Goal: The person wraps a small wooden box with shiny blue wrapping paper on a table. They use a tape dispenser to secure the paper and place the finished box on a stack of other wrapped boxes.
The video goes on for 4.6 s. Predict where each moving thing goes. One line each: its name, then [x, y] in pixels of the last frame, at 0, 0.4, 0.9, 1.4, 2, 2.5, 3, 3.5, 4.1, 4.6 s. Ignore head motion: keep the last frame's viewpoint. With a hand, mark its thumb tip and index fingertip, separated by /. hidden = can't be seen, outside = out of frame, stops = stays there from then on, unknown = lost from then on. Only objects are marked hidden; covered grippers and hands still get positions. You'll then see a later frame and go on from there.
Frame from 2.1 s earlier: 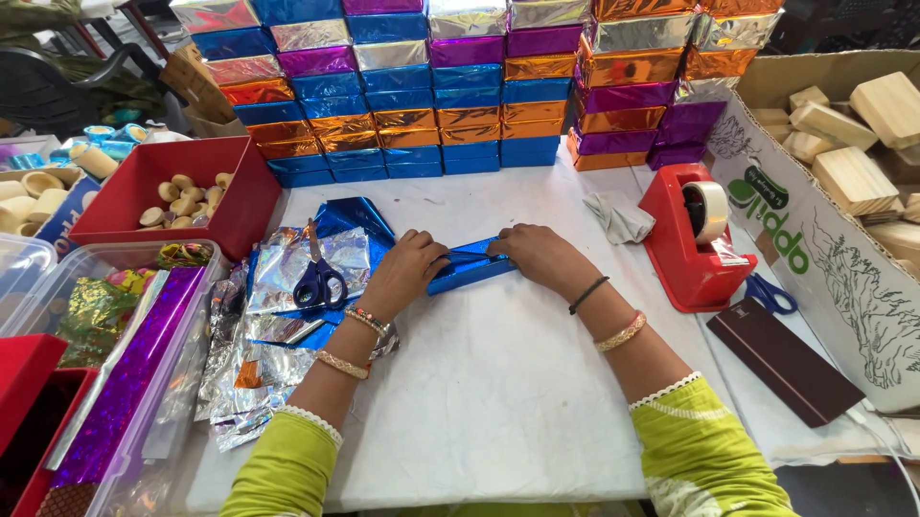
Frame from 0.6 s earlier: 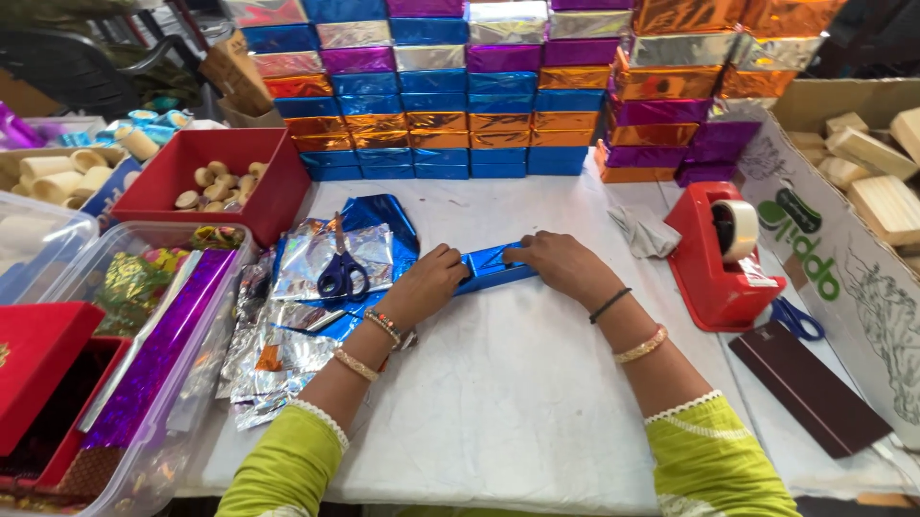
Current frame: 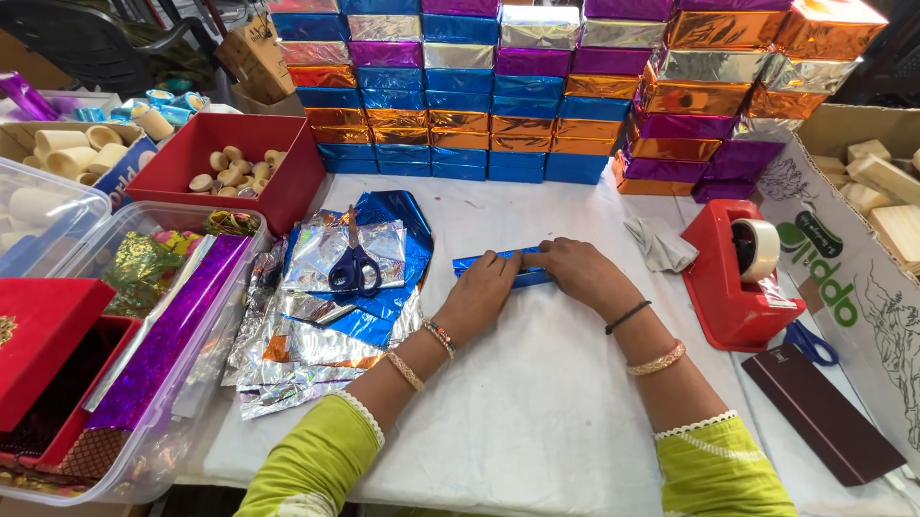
left hand: [500, 287]/[516, 250] [501, 283]/[512, 260] [499, 285]/[514, 267] [498, 275]/[507, 268] [494, 283]/[524, 260] stops
right hand: [550, 269]/[525, 263] [548, 269]/[524, 262] [544, 269]/[534, 263] [542, 268]/[534, 258] [540, 269]/[532, 260] [756, 261]/[770, 268] [776, 286]/[787, 293] [785, 284]/[782, 290] [787, 290]/[794, 287] [787, 306]/[823, 307]

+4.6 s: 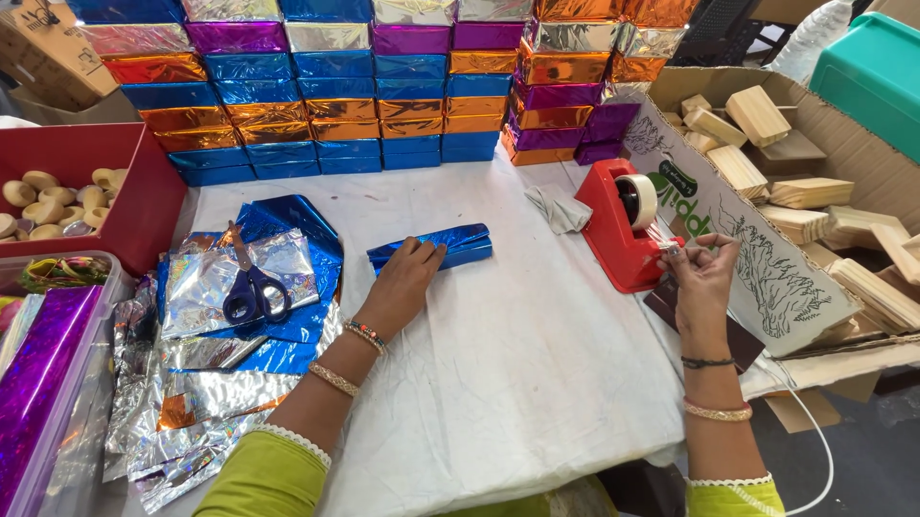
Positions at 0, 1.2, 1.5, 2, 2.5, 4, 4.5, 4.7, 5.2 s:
strip of clear tape: [668, 246] [649, 265] [578, 253] [468, 234] [466, 229] hidden hidden hidden hidden
left hand: [418, 275]/[443, 247] [424, 274]/[445, 245] [423, 276]/[446, 247] [431, 275]/[445, 251] [431, 274]/[447, 251] [426, 273]/[448, 242] [425, 270]/[424, 256] stops
right hand: [676, 245]/[702, 241] [641, 266]/[656, 265] [521, 252]/[531, 236] [461, 244]/[469, 231] [460, 247]/[463, 234] [484, 202]/[487, 195] [464, 263]/[456, 245] [464, 264]/[456, 246] [607, 201]/[616, 196]

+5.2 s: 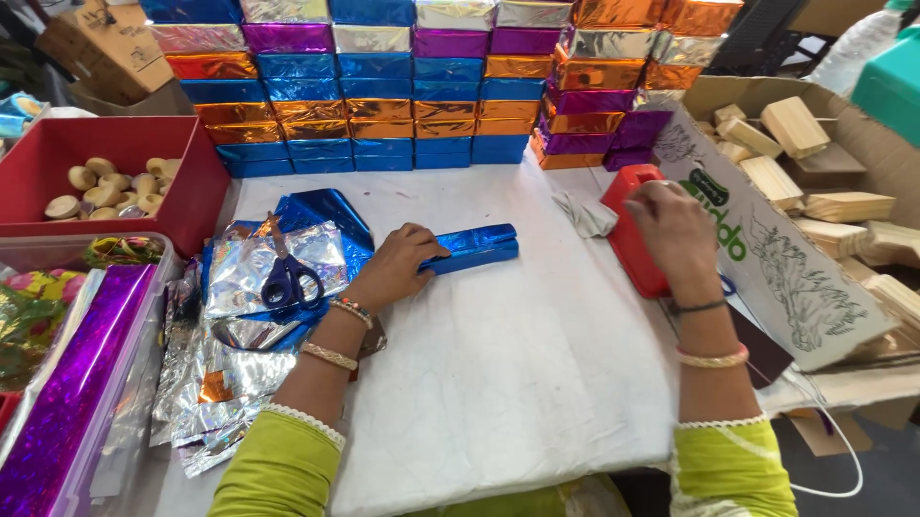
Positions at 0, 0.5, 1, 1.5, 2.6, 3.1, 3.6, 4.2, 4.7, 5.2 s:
small box wrapped in shiny blue paper: [460, 250] [460, 251] [459, 251] [460, 250] [458, 251] [465, 250] [454, 253] [455, 252] [464, 247] [448, 223]
strip of clear tape: hidden [688, 230] [691, 229] [694, 237] [684, 255] [570, 245] [458, 235] hidden hidden hidden
left hand: [432, 274]/[446, 255] [432, 273]/[447, 254] [430, 270]/[444, 255] [430, 269]/[444, 255] [427, 270]/[442, 259] [436, 269]/[450, 258] [435, 267]/[447, 260] [436, 266]/[443, 255] [448, 277]/[452, 246] [442, 256]/[435, 211]
right hand: [627, 204]/[637, 199] [686, 238]/[698, 238] [698, 231]/[695, 233] [703, 237]/[715, 226] [689, 263]/[711, 260] [623, 253]/[642, 240] [454, 244]/[454, 229] [456, 252]/[462, 219] [517, 196]/[522, 188] [519, 181]/[511, 209]

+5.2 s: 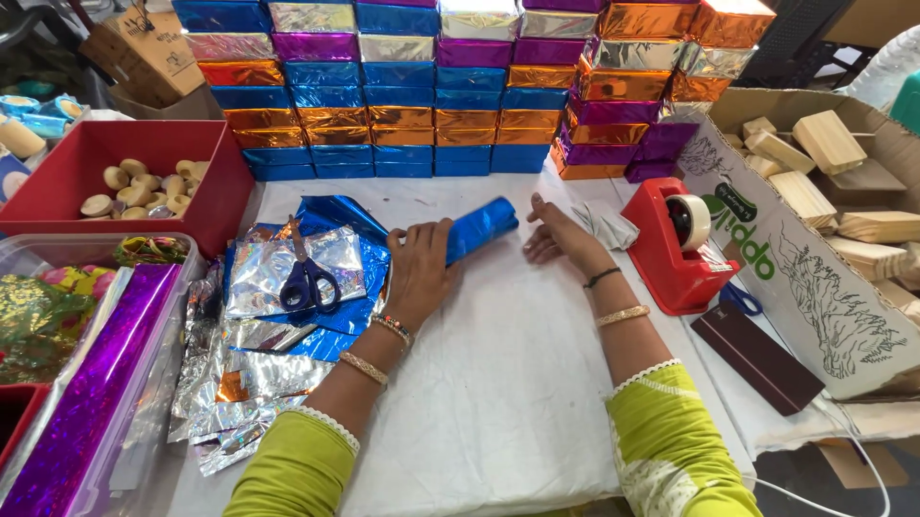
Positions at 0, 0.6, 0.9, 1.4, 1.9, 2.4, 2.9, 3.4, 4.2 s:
small box wrapped in shiny blue paper: [466, 236] [473, 233] [465, 250] [464, 255] [461, 257] [457, 261] [460, 253] [462, 256] [467, 256]
left hand: [459, 268]/[453, 224] [482, 248]/[443, 201] [470, 240]/[453, 225] [458, 237]/[449, 232] [460, 237]/[449, 224] [450, 232]/[444, 220] [456, 239]/[436, 238] [452, 240]/[449, 235] [464, 252]/[466, 238]
right hand: [539, 196]/[529, 224] [481, 245]/[480, 188] [473, 264]/[460, 215] [469, 252]/[474, 221] [468, 239]/[471, 213] [460, 250]/[450, 223] [465, 239]/[458, 211] [463, 243]/[457, 212] [483, 221]/[475, 205]

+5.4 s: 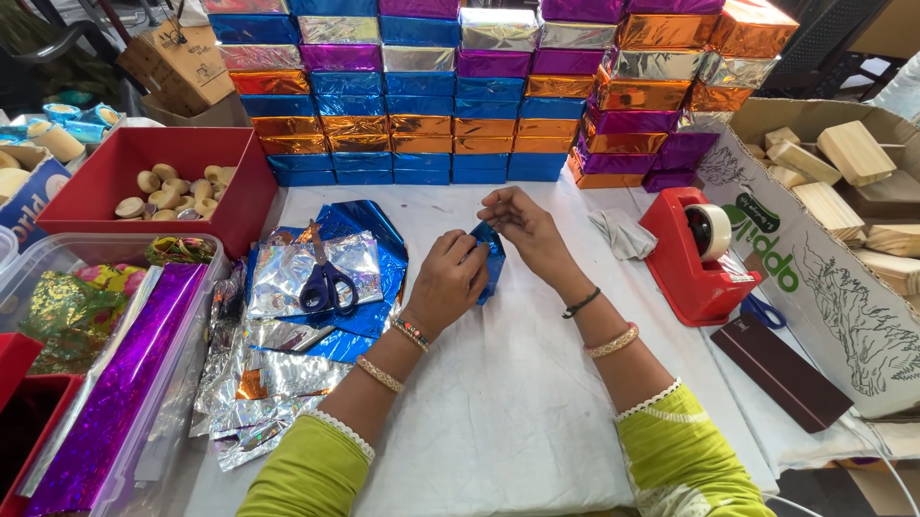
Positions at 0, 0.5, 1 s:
right hand: [499, 225]/[488, 206] [512, 196]/[511, 198] [490, 241]/[483, 232]

